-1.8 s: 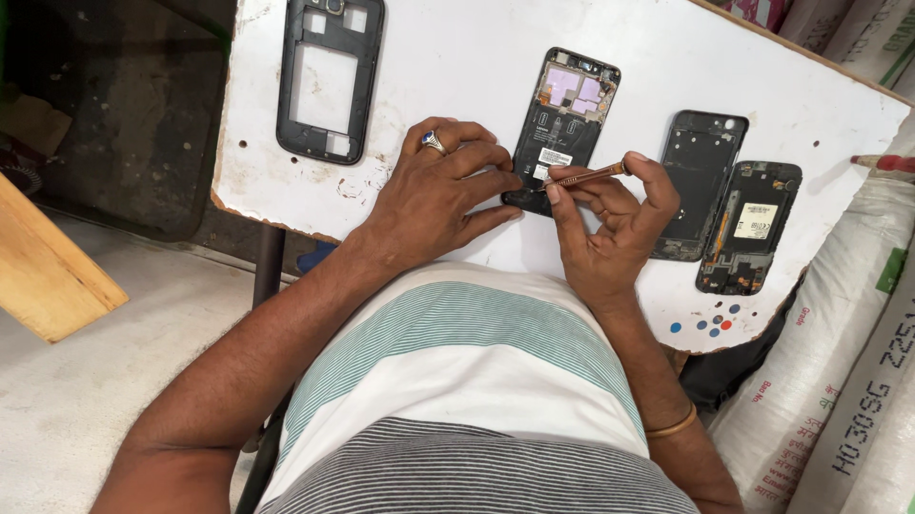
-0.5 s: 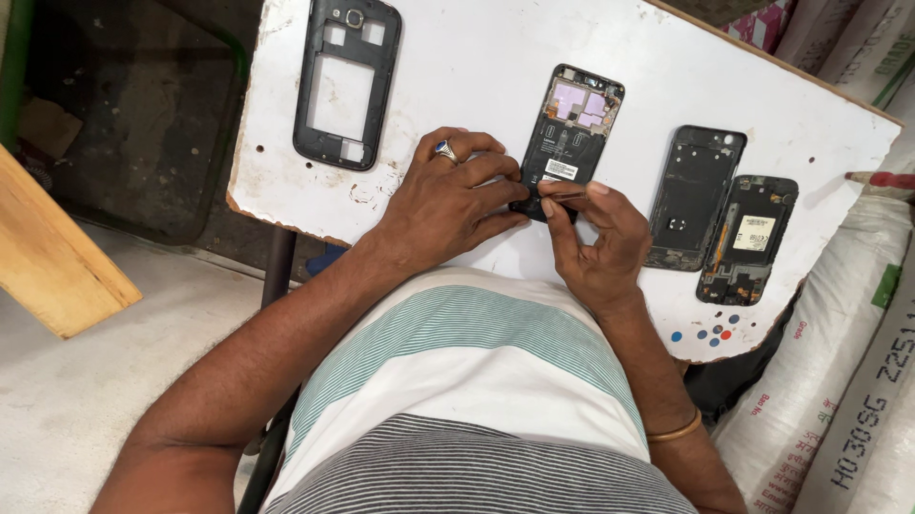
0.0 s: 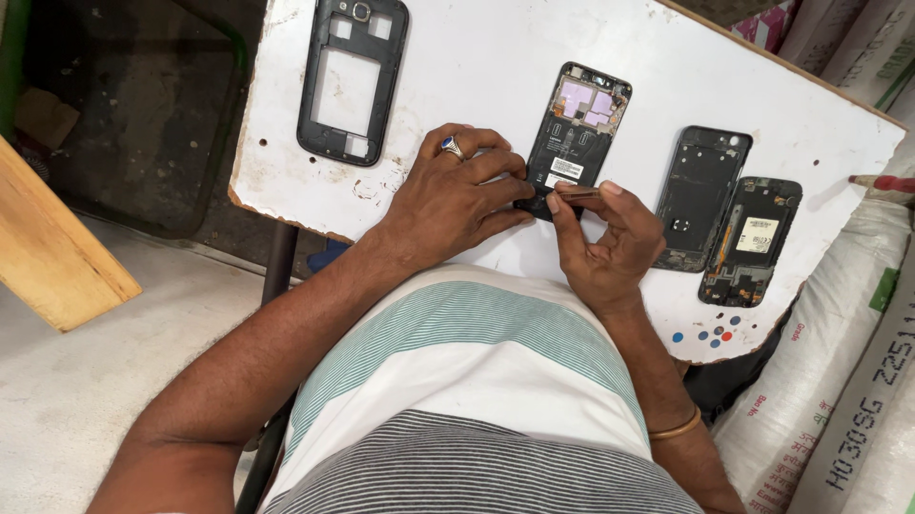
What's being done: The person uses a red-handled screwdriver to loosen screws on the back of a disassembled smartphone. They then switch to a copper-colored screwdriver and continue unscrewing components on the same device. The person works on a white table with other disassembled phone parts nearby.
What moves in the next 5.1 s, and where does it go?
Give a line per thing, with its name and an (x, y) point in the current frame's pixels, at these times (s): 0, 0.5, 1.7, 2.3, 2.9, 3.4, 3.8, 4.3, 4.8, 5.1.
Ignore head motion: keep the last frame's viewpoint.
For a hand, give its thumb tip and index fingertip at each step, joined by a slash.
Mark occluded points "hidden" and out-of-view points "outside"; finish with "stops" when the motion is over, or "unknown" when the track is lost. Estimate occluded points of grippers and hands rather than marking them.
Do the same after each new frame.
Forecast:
right hand: (557, 200)/(607, 183) (547, 208)/(598, 185) (557, 206)/(610, 183) (554, 202)/(609, 184) (551, 204)/(604, 180) (548, 202)/(610, 179) (546, 206)/(610, 174) (554, 200)/(614, 168) (559, 202)/(623, 170) (556, 203)/(625, 170)

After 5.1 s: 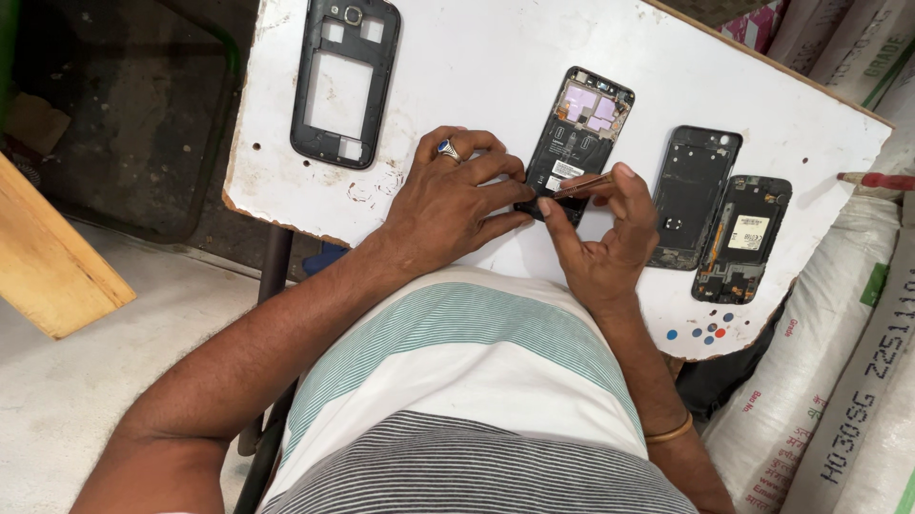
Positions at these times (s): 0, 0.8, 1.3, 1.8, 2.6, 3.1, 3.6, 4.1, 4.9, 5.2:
copper-colored precision screwdriver: (585, 186) (590, 188) (595, 185) (597, 185) (585, 194) (593, 187) (626, 188) (659, 185) (596, 187) (578, 183)
left hand: (527, 226)/(522, 200) (527, 227)/(521, 197) (527, 224)/(522, 196) (528, 224)/(522, 199) (527, 224)/(521, 197) (527, 224)/(522, 196) (547, 220)/(545, 194) (580, 197)/(573, 184) (517, 222)/(512, 184) (523, 230)/(514, 186)
right hand: (550, 203)/(618, 169) (561, 204)/(621, 170) (566, 203)/(631, 166) (568, 202)/(633, 165) (559, 204)/(620, 178) (565, 202)/(625, 169) (595, 195)/(673, 176) (623, 190)/(710, 181) (567, 200)/(635, 170) (552, 197)/(610, 165)

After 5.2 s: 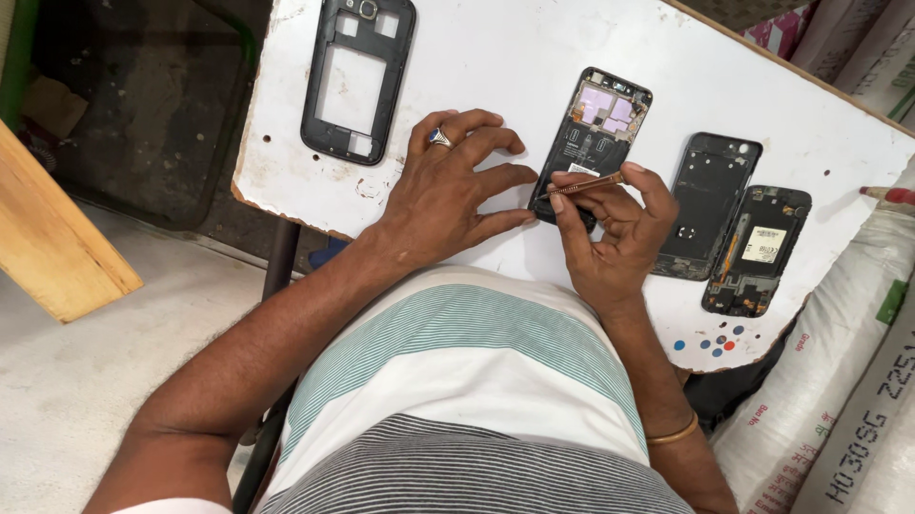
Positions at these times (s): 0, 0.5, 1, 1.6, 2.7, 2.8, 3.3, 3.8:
copper-colored precision screwdriver: (589, 184) (584, 184) (570, 190) (558, 187) (573, 171) (582, 167) (585, 167) (571, 174)
left hand: (531, 230)/(523, 186) (532, 232)/(533, 190) (534, 221)/(539, 188) (534, 219)/(538, 186) (538, 218)/(538, 162) stops
right hand: (562, 197)/(623, 166) (559, 196)/(618, 167) (551, 198)/(596, 178) (541, 196)/(575, 181) (556, 185)/(608, 151) (562, 183)/(621, 147) (565, 183)/(628, 145) (549, 187)/(603, 160)

